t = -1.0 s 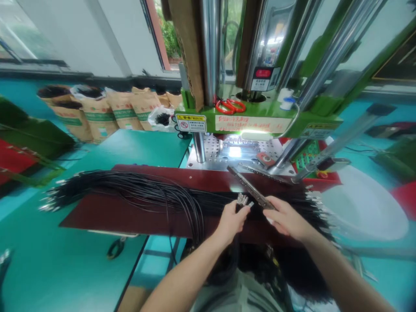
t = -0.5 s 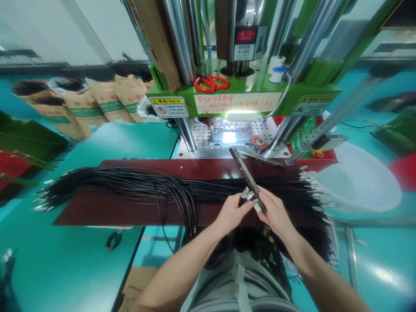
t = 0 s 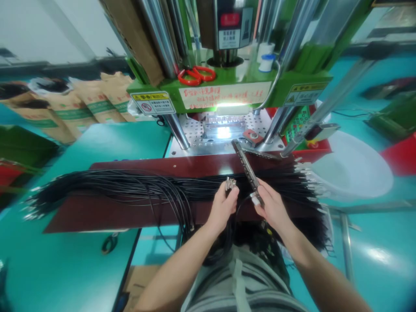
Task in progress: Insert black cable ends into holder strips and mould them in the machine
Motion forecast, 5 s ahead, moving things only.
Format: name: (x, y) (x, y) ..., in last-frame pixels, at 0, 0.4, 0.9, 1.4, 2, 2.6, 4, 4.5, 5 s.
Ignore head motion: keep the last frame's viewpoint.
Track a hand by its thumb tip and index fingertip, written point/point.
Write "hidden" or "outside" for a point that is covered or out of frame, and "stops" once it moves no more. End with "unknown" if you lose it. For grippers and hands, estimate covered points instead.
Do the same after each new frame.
metal holder strip: (249, 172) (242, 173) (237, 173) (238, 174) (236, 175) (235, 177) stops
bunch of black cables: (229, 224) (229, 227) (228, 229) (228, 228) (224, 226) (222, 225) (220, 222) (222, 225) (222, 227)
left hand: (238, 187)/(238, 190) (246, 189)/(240, 196) (235, 186)/(235, 192) (240, 185)/(237, 196) (223, 178)/(228, 184) (232, 181)/(225, 189) (214, 172)/(216, 176) (229, 173)/(225, 180) (233, 185)/(229, 189)
right hand: (257, 185)/(251, 177) (254, 188)/(247, 180) (251, 190)/(245, 181) (252, 190)/(245, 182) (251, 191)/(244, 183) stops

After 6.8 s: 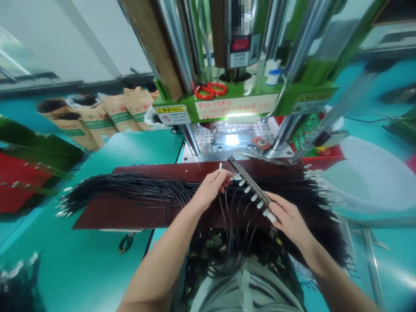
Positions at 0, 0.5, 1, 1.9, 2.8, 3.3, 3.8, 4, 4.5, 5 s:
metal holder strip: (252, 185) (354, 222) (288, 184) (247, 136) (240, 135) (236, 135) hidden hidden hidden hidden
bunch of black cables: (234, 227) (281, 229) (257, 232) (263, 174) (249, 167) (246, 166) (247, 165) (248, 165) (246, 164) (245, 162)
left hand: (227, 169)/(231, 177) (314, 151)/(317, 149) (264, 261)/(273, 259) (264, 163)/(267, 164) (242, 142)/(239, 143) (228, 140)/(224, 134) (222, 139)/(224, 137) (222, 139)/(223, 137) (230, 136)/(228, 135) (233, 133)/(232, 132)
right hand: (271, 203)/(264, 195) (343, 264)/(350, 242) (308, 206)/(297, 193) (257, 132)/(257, 132) unknown

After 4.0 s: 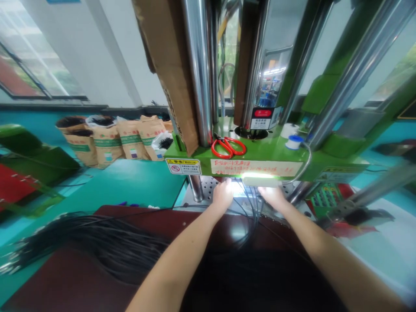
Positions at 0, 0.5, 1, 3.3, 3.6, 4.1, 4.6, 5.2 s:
bunch of black cables: (254, 215) (252, 216) (252, 213) (254, 213) (252, 221) (250, 222) (258, 243) (258, 243)
left hand: (229, 186)/(230, 183) (238, 185)/(235, 182) (241, 182)/(240, 180) (241, 184)/(237, 175) (246, 237)/(251, 233) unknown

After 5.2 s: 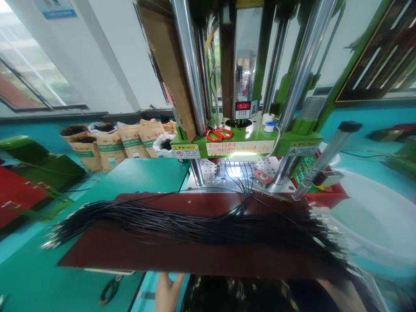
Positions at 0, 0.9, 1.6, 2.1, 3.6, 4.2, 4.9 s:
bunch of black cables: hidden hidden hidden hidden (287, 244) (286, 251) (335, 234)
left hand: (183, 264)/(176, 257) (182, 266)/(176, 259) (181, 300)/(176, 285) (283, 226)/(281, 207) (297, 257)/(289, 256) (282, 273)/(291, 276) (398, 214)/(409, 237)
right hand: (317, 269)/(314, 261) (317, 271)/(319, 271) (318, 277)/(316, 273) (329, 284)/(320, 269) (288, 237)/(275, 225) (296, 220)/(291, 226) (365, 266)/(355, 265)

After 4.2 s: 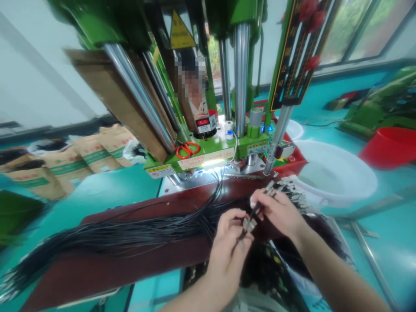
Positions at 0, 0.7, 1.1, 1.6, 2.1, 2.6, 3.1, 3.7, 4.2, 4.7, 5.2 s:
metal holder strip: (242, 176) (242, 176) (242, 176) (242, 176) (242, 176) (242, 176) (242, 176) (242, 186) (259, 202) (256, 203) (256, 204)
bunch of black cables: (250, 221) (283, 195) (288, 220) (264, 222) (305, 238) (287, 242) (261, 246) (233, 248) (244, 259) (245, 264) (248, 264)
left hand: (245, 240)/(254, 240) (311, 167)/(320, 183) (296, 204)/(292, 217) (225, 173)/(230, 184) (321, 234)/(320, 244) (301, 234)/(294, 240) (272, 218)/(271, 226) (232, 209)/(235, 217) (258, 219)/(259, 226) (264, 225)/(262, 229) (258, 219)/(255, 225)
right hand: (257, 192)/(255, 198) (309, 213)/(303, 215) (302, 218)/(299, 224) (340, 215)/(333, 220) (323, 228)/(326, 231) (310, 207)/(297, 193) (257, 210)/(243, 205) (256, 192)/(256, 194) (267, 208)/(260, 211) (266, 212)/(257, 210) (264, 213)/(257, 209)

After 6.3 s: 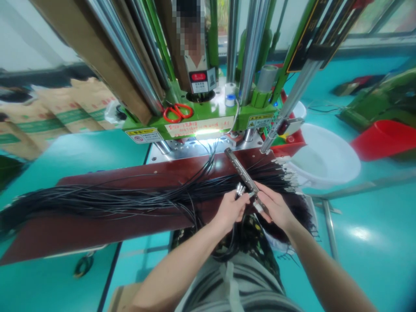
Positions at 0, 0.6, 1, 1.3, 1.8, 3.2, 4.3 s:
metal holder strip: (246, 178) (244, 180) (240, 182) (239, 184) (238, 184) (240, 190) (239, 190)
bunch of black cables: (234, 232) (231, 230) (230, 233) (231, 234) (228, 236) stops
left hand: (253, 192)/(247, 201) (241, 187)/(236, 194) (246, 193)/(240, 200) (241, 191)/(240, 199) (234, 188)/(229, 196) (231, 191)/(225, 206) (218, 183)/(216, 199)
right hand: (257, 192)/(250, 181) (256, 192)/(249, 183) (254, 196)/(247, 186) (253, 196)/(246, 187) (253, 197)/(246, 189) (254, 198)/(246, 192) (254, 199)/(247, 192)

